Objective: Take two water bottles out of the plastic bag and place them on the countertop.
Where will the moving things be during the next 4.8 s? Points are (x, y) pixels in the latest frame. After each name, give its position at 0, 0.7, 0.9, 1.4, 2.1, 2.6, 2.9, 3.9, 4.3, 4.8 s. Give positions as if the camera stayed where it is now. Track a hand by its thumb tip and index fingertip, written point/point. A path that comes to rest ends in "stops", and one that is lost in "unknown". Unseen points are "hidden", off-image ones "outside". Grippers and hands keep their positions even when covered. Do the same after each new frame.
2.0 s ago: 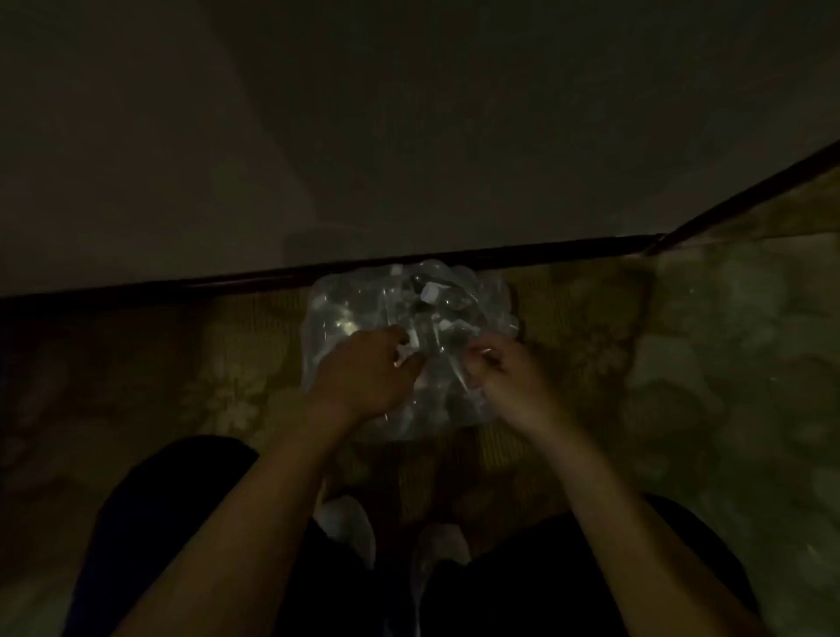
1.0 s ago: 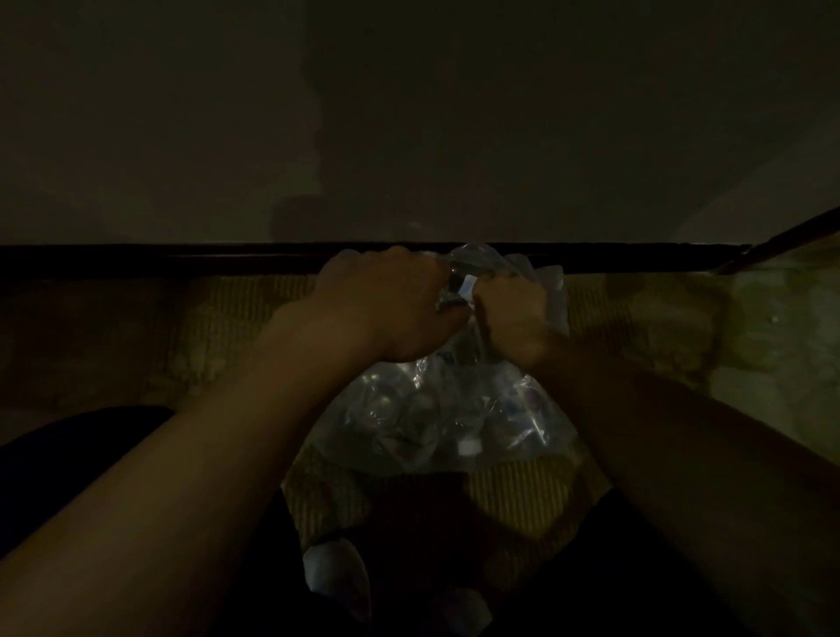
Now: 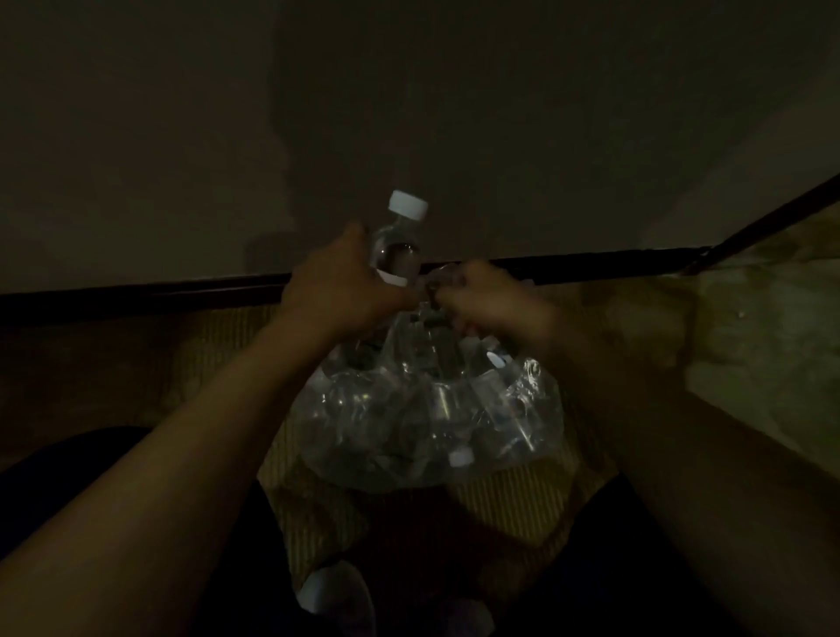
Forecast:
clear water bottle with white cap: (391, 278) (387, 302) (392, 310) (379, 367) hidden hidden hidden hidden hidden hidden
clear water bottle with white cap: hidden hidden (453, 311) (511, 357) hidden hidden hidden hidden hidden hidden
left hand: (432, 296)/(387, 247) (422, 320)/(381, 267) (438, 315)/(391, 269) (389, 240)/(437, 266) unknown
right hand: (431, 289)/(433, 298) (423, 345)/(434, 316) (436, 322)/(461, 278) (548, 315)/(556, 358) unknown

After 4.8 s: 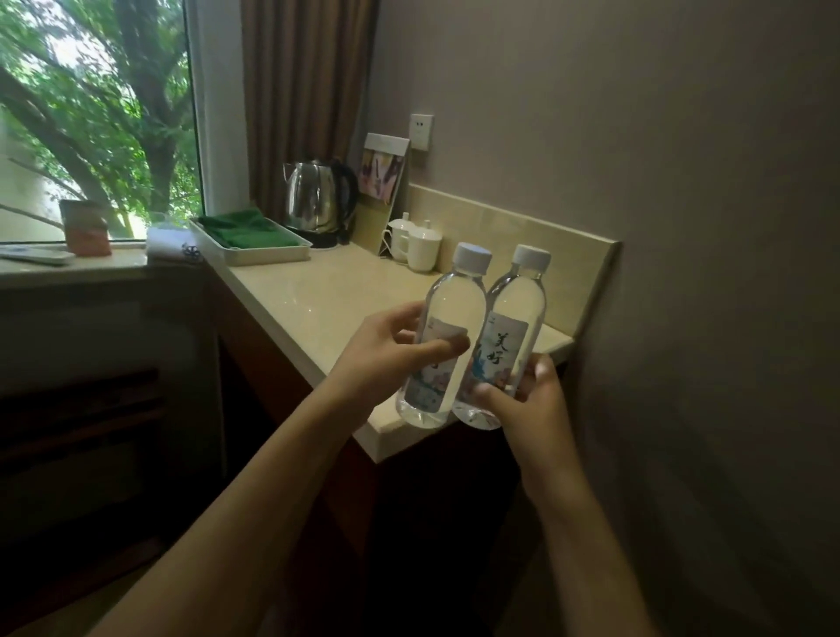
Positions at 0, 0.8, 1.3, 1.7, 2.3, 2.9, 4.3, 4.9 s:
clear water bottle with white cap: (445, 339) (421, 268) (428, 249) (431, 242) (444, 247) (446, 245) stops
clear water bottle with white cap: (505, 340) (452, 272) (448, 254) (449, 249) (455, 248) (461, 248) stops
left hand: (463, 341)/(460, 306) (426, 272)/(428, 257) (436, 251)/(441, 240) (440, 247)/(439, 241) (439, 266)/(431, 265) (440, 262)/(433, 266) (436, 268)/(435, 268) (439, 271)/(436, 270)
right hand: (468, 385)/(500, 346) (428, 293)/(455, 279) (432, 273)/(457, 265) (436, 267)/(461, 261) (444, 267)/(463, 274) (452, 267)/(469, 276) stops

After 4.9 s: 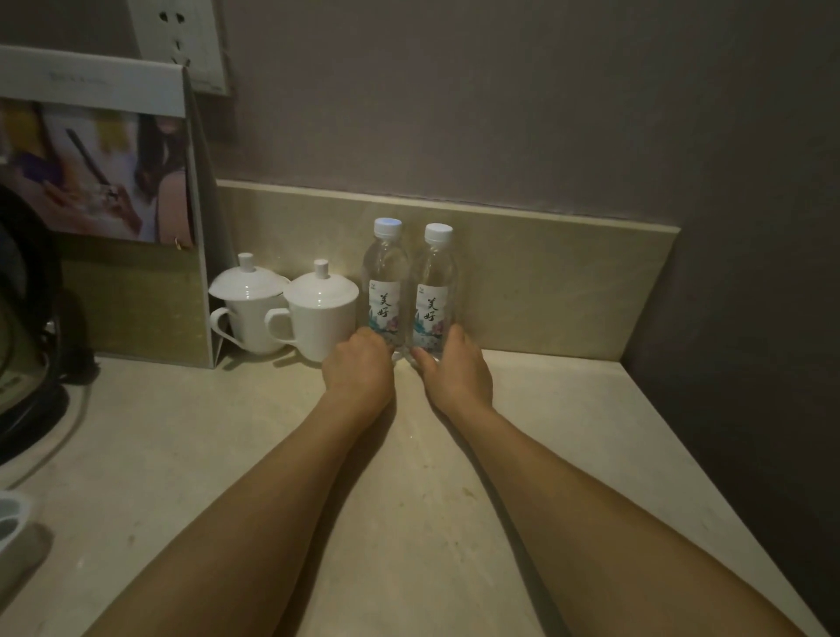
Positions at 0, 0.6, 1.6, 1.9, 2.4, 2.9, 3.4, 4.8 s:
clear water bottle with white cap: (385, 293) (386, 292) (417, 310) (417, 310) hidden hidden hidden hidden
clear water bottle with white cap: (432, 297) (432, 297) (459, 311) (459, 311) hidden hidden hidden hidden
left hand: (383, 346)/(367, 343) (387, 347)/(367, 348) outside/(757, 354) outside outside outside outside outside
right hand: (417, 345)/(443, 338) (412, 347)/(443, 337) outside outside outside outside outside outside

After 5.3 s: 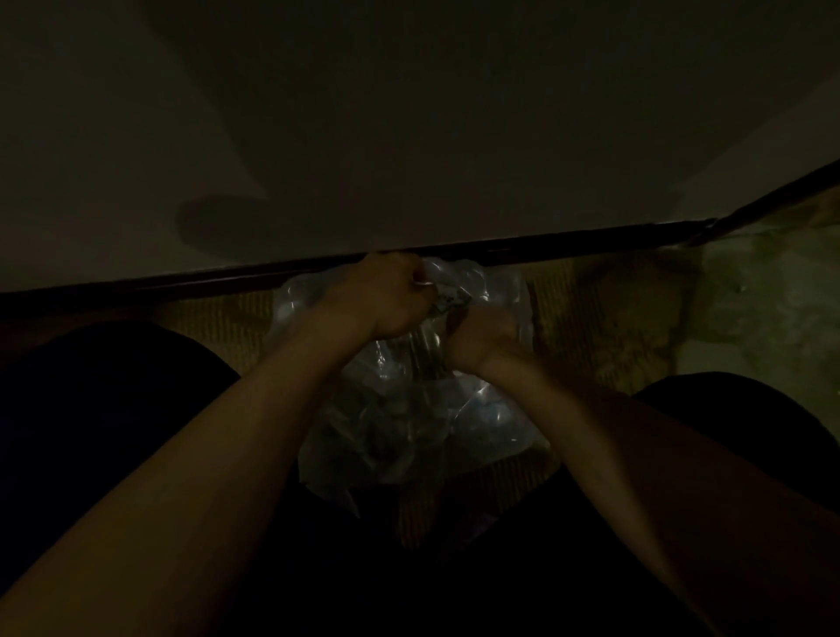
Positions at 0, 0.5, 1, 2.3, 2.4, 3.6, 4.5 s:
clear water bottle with white cap: hidden (437, 304) (386, 284) (412, 311) (406, 314) hidden hidden
left hand: (439, 284)/(425, 281) (423, 305)/(412, 280) (413, 267)/(396, 258) (457, 268)/(417, 275) (448, 264)/(424, 281) unknown
right hand: (450, 340)/(458, 335) (423, 291)/(426, 250) (431, 234)/(417, 257) (441, 315)/(462, 315) (463, 307)/(479, 315) unknown

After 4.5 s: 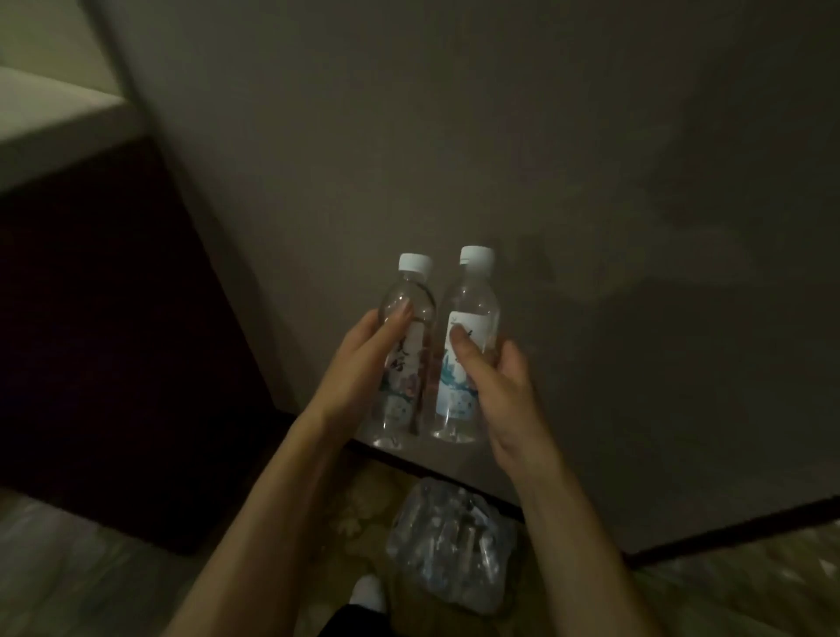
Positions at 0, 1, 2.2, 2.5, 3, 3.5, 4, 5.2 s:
clear water bottle with white cap: (400, 355) outside outside outside outside outside outside outside
clear water bottle with white cap: (465, 347) outside outside outside outside outside outside outside
left hand: (408, 307)/(426, 319) outside outside outside outside outside outside outside
right hand: (449, 334)/(457, 328) outside outside outside outside outside outside outside

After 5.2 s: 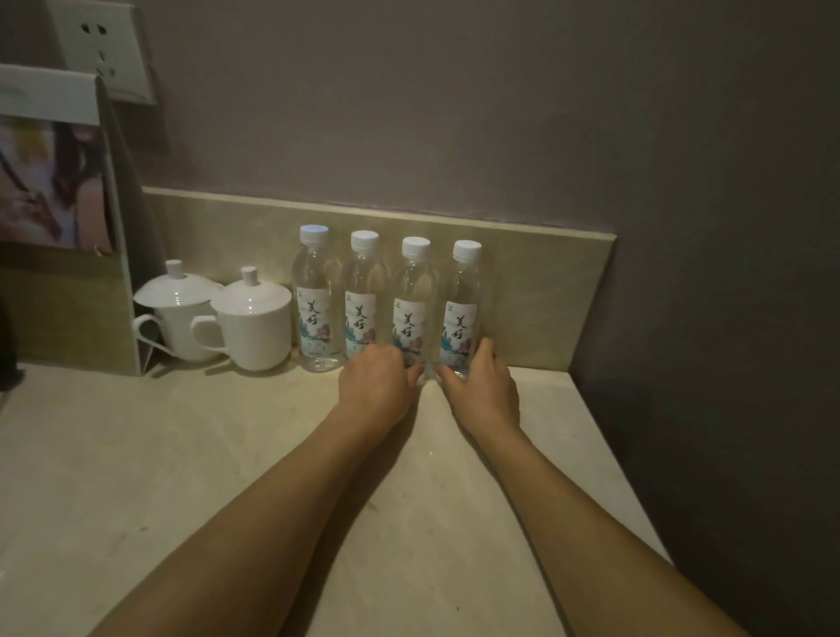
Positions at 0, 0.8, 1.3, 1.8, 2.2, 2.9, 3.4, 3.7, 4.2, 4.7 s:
left hand: (420, 361)/(399, 363) (421, 358)/(396, 361) (422, 359)/(394, 362) (433, 362)/(402, 371) (468, 350)/(443, 364) outside outside outside outside outside
right hand: (440, 363)/(472, 358) (444, 363)/(472, 356) (447, 364)/(473, 356) (440, 366)/(477, 353) (486, 351)/(508, 334) outside outside outside outside outside

